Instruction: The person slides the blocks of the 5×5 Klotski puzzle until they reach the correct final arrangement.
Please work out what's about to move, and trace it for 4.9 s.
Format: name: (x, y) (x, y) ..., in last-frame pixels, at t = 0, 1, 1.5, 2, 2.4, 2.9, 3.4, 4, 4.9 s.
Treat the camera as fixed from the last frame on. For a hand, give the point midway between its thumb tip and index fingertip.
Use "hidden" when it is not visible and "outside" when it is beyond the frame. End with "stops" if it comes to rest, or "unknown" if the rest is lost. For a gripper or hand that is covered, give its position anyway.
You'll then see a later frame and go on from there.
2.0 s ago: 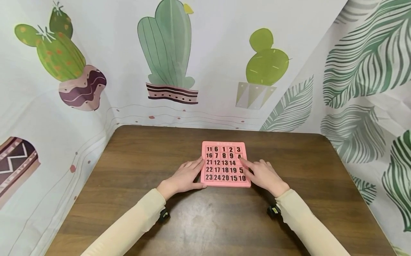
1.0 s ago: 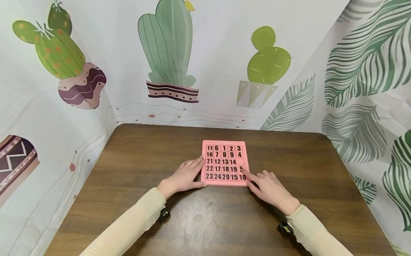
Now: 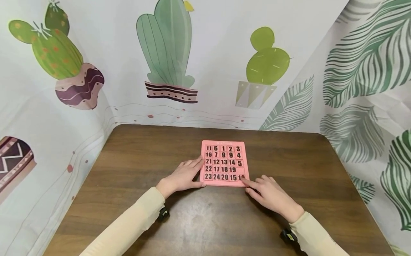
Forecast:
pink number 10 tile: (241, 178) (241, 169) stops
pink number 15 tile: (233, 178) (240, 177) (241, 177) (241, 177) (241, 177) (241, 177) (241, 177) (241, 177) hidden
pink number 20 tile: (225, 177) (225, 177) (224, 177) (233, 177) (233, 177) (233, 177) (233, 177) (233, 177) hidden
pink number 24 tile: (216, 177) (216, 177) (216, 177) (216, 177) (216, 177) (220, 177) (225, 177) stops
right hand: (244, 186) (240, 184) (228, 184) (237, 184) (224, 185) (223, 184) (228, 185) (210, 185) (212, 179)

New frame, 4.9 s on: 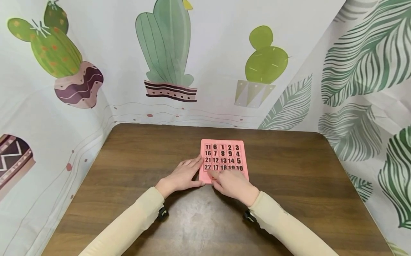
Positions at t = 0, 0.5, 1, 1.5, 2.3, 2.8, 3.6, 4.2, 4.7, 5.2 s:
right hand: (211, 178) (208, 169) (208, 177) (211, 167) (211, 171) (212, 171) (212, 159) (212, 165) (213, 160) (213, 152)

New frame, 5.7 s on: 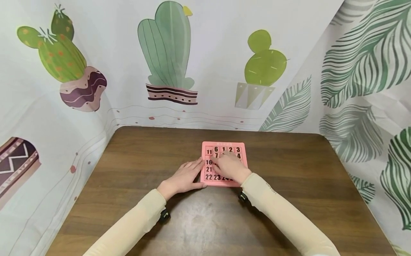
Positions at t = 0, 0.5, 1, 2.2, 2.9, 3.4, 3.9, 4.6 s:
right hand: (212, 161) (211, 156) (212, 157) (211, 155) (226, 154) (221, 154) (220, 153) (234, 156)

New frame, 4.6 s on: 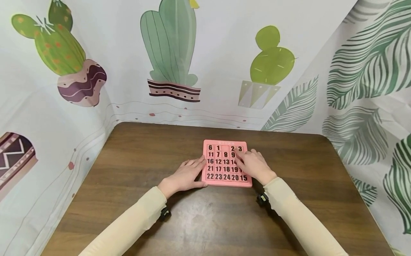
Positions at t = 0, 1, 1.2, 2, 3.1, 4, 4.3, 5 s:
right hand: (236, 155) (236, 154) (241, 154) (237, 155) (243, 160) (245, 172) (246, 179) (245, 176)

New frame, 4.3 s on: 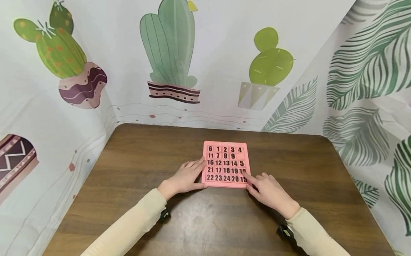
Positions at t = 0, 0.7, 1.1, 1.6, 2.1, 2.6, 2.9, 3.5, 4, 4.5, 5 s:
pink number 20 tile: (235, 178) (235, 178) (235, 178) (235, 178) (235, 178) (235, 178) (235, 178) (238, 179) (244, 179) stops
pink number 24 tile: (227, 178) (227, 178) (227, 178) (227, 178) (227, 178) (227, 178) (227, 178) (230, 178) (235, 179) hidden hidden
right hand: (246, 180) (245, 177) (244, 173) (245, 182) (247, 186) (245, 180) (237, 183) (232, 187) (237, 187) (215, 187) (213, 187)

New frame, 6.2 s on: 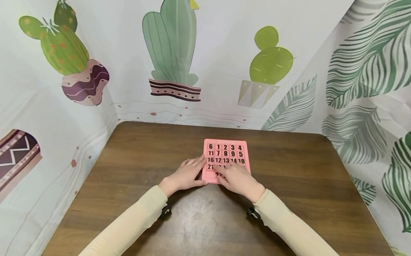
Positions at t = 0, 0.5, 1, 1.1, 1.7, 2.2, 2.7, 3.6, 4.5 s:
right hand: (216, 172) (213, 165) (213, 171) (213, 172) (212, 166) (210, 153) (211, 156) (217, 153) (216, 151)

